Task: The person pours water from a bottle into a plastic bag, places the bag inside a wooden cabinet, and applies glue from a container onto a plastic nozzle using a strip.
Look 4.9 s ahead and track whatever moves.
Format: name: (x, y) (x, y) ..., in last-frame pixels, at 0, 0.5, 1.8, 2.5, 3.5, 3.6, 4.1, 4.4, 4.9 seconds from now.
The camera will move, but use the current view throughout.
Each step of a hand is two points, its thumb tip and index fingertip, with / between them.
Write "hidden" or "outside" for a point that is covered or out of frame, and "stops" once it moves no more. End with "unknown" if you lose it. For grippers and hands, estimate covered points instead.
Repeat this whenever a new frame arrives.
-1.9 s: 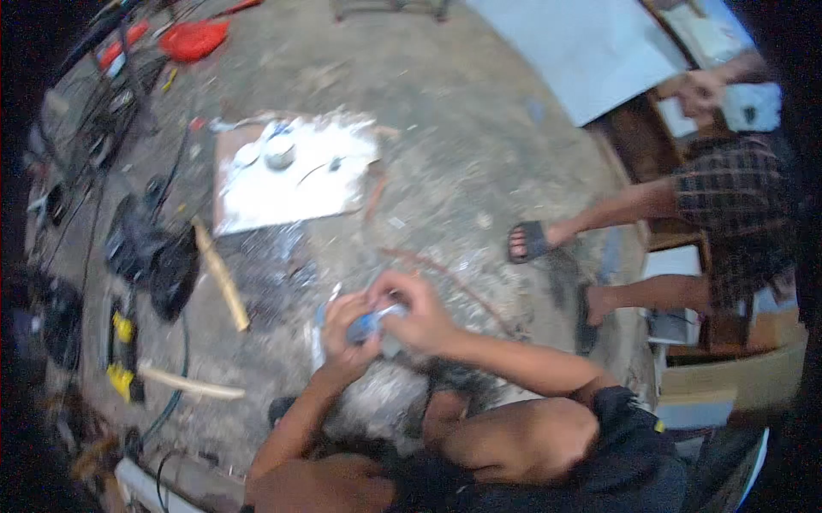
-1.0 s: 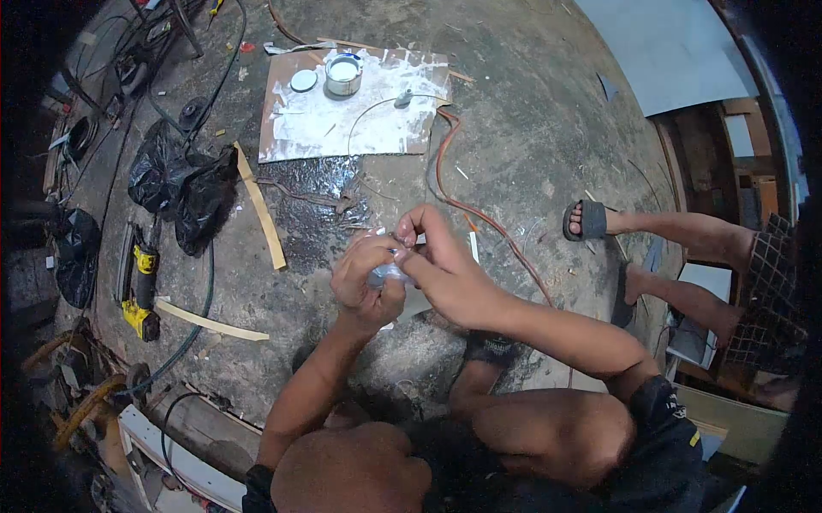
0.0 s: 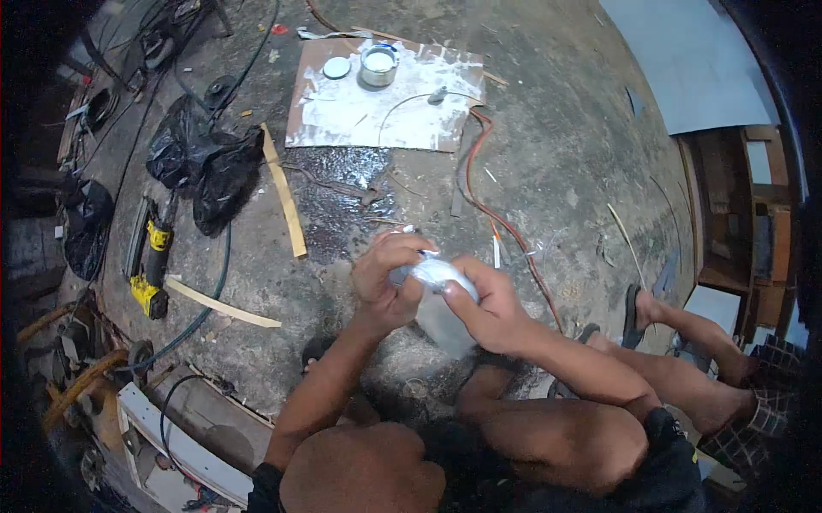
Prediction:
clear plastic water bottle: (399, 276) (421, 258) (411, 273) (414, 269) (413, 267) (413, 267) (385, 256) (388, 255) (392, 263)
clear plastic bag: (443, 301) (476, 252) (473, 263) (481, 256) (483, 252) (483, 253) (489, 275) (497, 280) (494, 286)
left hand: (422, 271)/(416, 258) (433, 272)/(425, 260) (435, 283)/(418, 278) (429, 281)/(401, 291) (460, 289)/(437, 242) (461, 291)/(442, 242) (443, 279)/(445, 260) (444, 274)/(448, 266) (444, 290)/(454, 250)
right hand: (438, 293)/(435, 284) (444, 279)/(451, 264) (448, 300)/(448, 268) (446, 288)/(460, 270) (453, 290)/(463, 272) (459, 293)/(470, 270) (484, 340)/(483, 314) (491, 349)/(494, 305) (484, 316)/(490, 299)

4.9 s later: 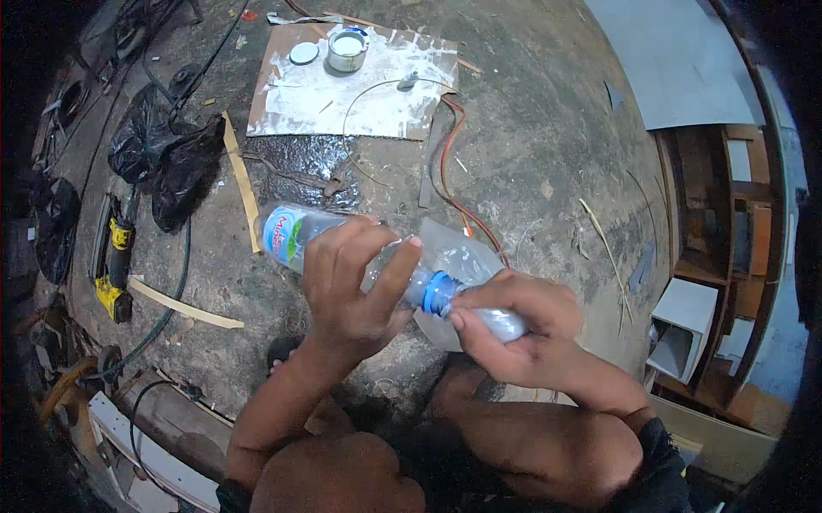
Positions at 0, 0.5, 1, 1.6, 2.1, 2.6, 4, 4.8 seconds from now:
clear plastic water bottle: (349, 259) (355, 263) (360, 267) (397, 290) (422, 283) (402, 278) (382, 285) (407, 326)
clear plastic bag: (465, 285) (479, 278) (463, 282) (467, 283) (449, 262) (429, 269) (506, 344) (517, 370)
left hand: (409, 288)/(418, 244) (410, 292)/(421, 242) (419, 292)/(418, 245) (451, 311)/(457, 268) (441, 287)/(446, 259) (421, 281)/(413, 260) (403, 294)/(389, 275) (430, 330)/(424, 312)
right hand: (453, 319)/(460, 300) (473, 298)/(488, 291) (470, 297)/(467, 289) (461, 297)/(474, 262) (442, 262)/(443, 237) (405, 306)/(416, 230) (446, 300)/(440, 327) (487, 319)/(465, 346)

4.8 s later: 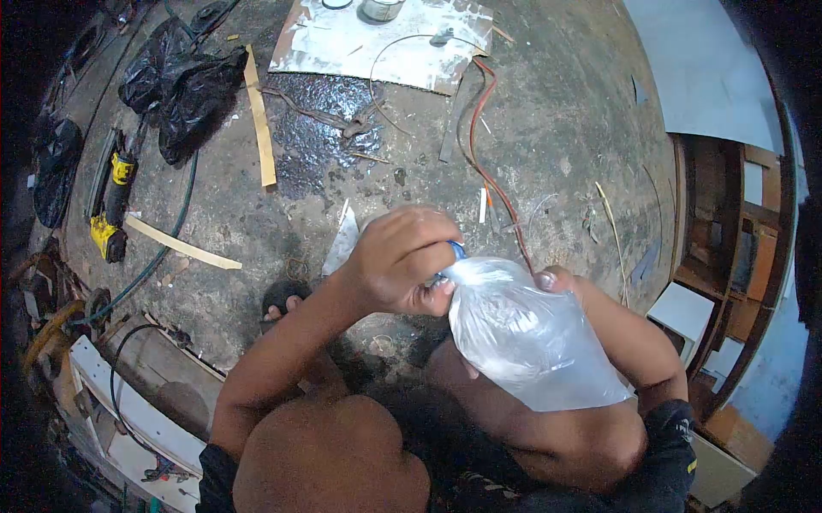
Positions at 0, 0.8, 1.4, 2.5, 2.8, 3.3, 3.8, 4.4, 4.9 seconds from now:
clear plastic water bottle: (430, 267) (391, 255) (390, 252) (381, 227) (379, 227) (379, 224) (373, 229) (373, 233) (376, 236)
clear plastic bag: (529, 336) (526, 354) (503, 344) (504, 348) (503, 351) (501, 351) (498, 347) stops
left hand: (453, 275)/(452, 251) (446, 310)/(461, 270) (431, 296)/(438, 259) (395, 237)/(399, 203) (390, 231)/(396, 204) (390, 228)/(395, 203) (388, 236)/(392, 208) (386, 238)/(390, 212) (387, 240)/(390, 216)
right hand: (505, 277)/(477, 305) (510, 328)/(484, 343) (484, 308)/(458, 325) (481, 321)/(461, 338) (480, 327)/(466, 344) (488, 339)/(462, 348) (479, 336)/(467, 349) (476, 340)/(463, 343) (475, 338)/(463, 341)

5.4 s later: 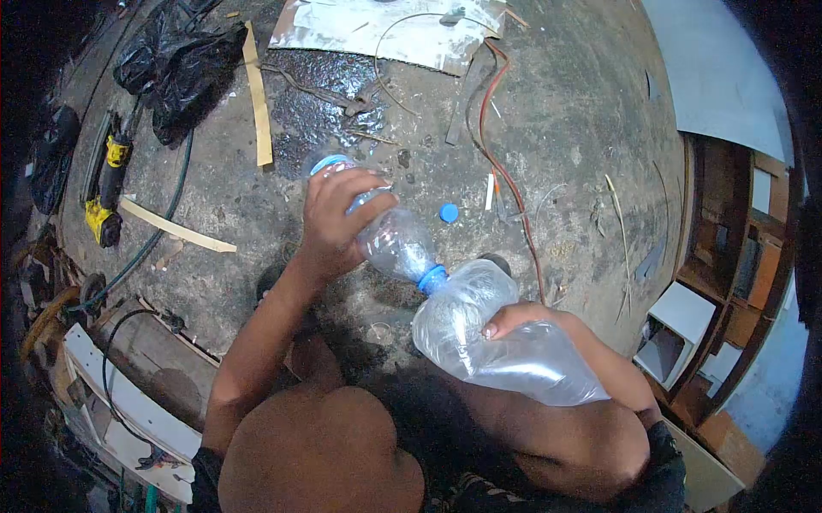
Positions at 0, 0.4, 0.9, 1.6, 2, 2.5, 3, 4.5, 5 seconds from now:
clear plastic water bottle: (375, 222) (377, 221) (389, 230) (390, 231) (398, 233) (399, 235) (393, 221) (404, 227) (401, 227)
clear plastic bag: (498, 337) (499, 337) (489, 349) (497, 343) (502, 341) (508, 332) (525, 316) (553, 304) (552, 304)
left hand: (388, 227)/(390, 200) (387, 228)/(392, 199) (401, 236)/(405, 212) (406, 234)/(404, 205) (413, 239)/(410, 209) (418, 239)/(414, 205) (418, 230)/(404, 189) (417, 237)/(408, 196) (416, 240)/(409, 196)
right hand: (477, 334)/(458, 326) (479, 333)/(457, 321) (483, 327)/(456, 338) (510, 302)/(466, 324) (506, 309)/(466, 326) (506, 300)/(463, 306) (521, 287)/(483, 291) (546, 253)/(523, 255) (544, 250)/(527, 252)

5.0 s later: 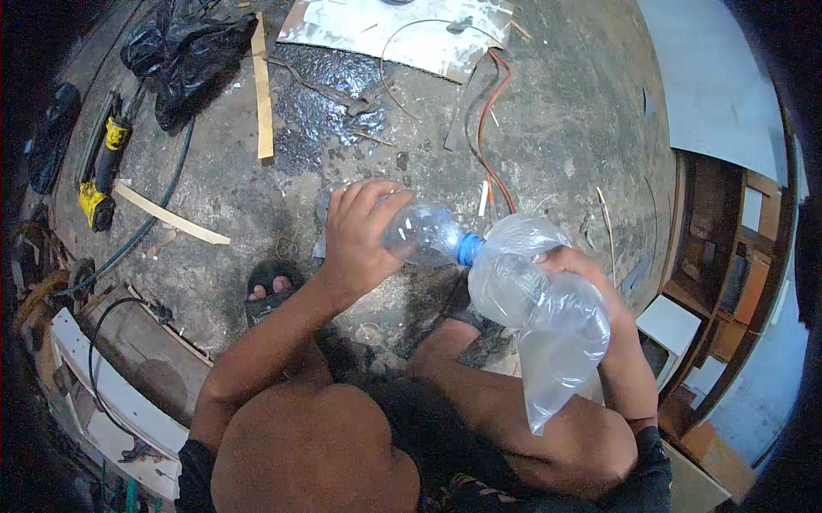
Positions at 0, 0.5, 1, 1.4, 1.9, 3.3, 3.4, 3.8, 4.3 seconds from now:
clear plastic water bottle: (399, 227) (402, 227) (402, 230) (404, 233) (404, 233) (412, 237) stops
left hand: (413, 241)/(409, 197) (415, 244)/(411, 198) (417, 244)/(412, 200) (422, 245)/(414, 204) (410, 250)/(412, 207) (420, 251)/(422, 209) (420, 252)/(422, 211) (419, 252)/(423, 210) (427, 253)/(428, 213)

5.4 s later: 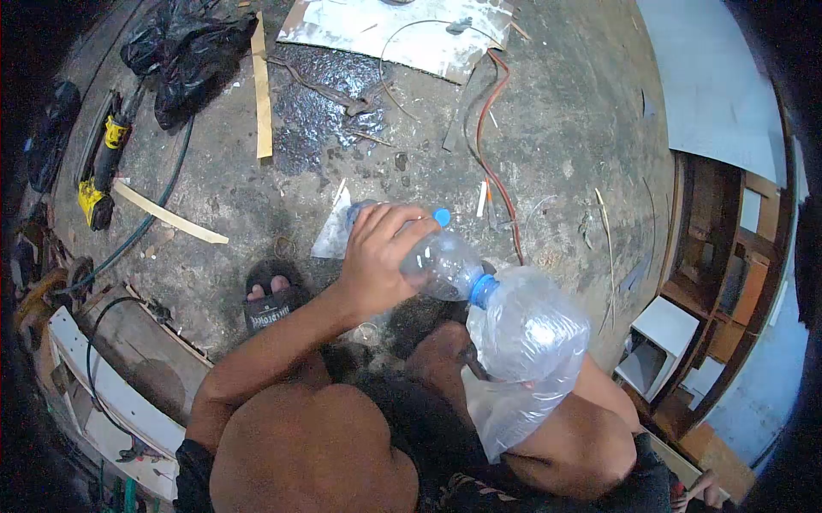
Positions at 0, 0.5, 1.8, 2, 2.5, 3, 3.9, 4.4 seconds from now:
left hand: (425, 273)/(431, 230) (425, 259)/(430, 217) (421, 256)/(422, 219) (432, 258)/(423, 216) (426, 256)/(427, 215) (434, 258)/(426, 219) (423, 256)/(426, 221) (426, 256)/(428, 219)

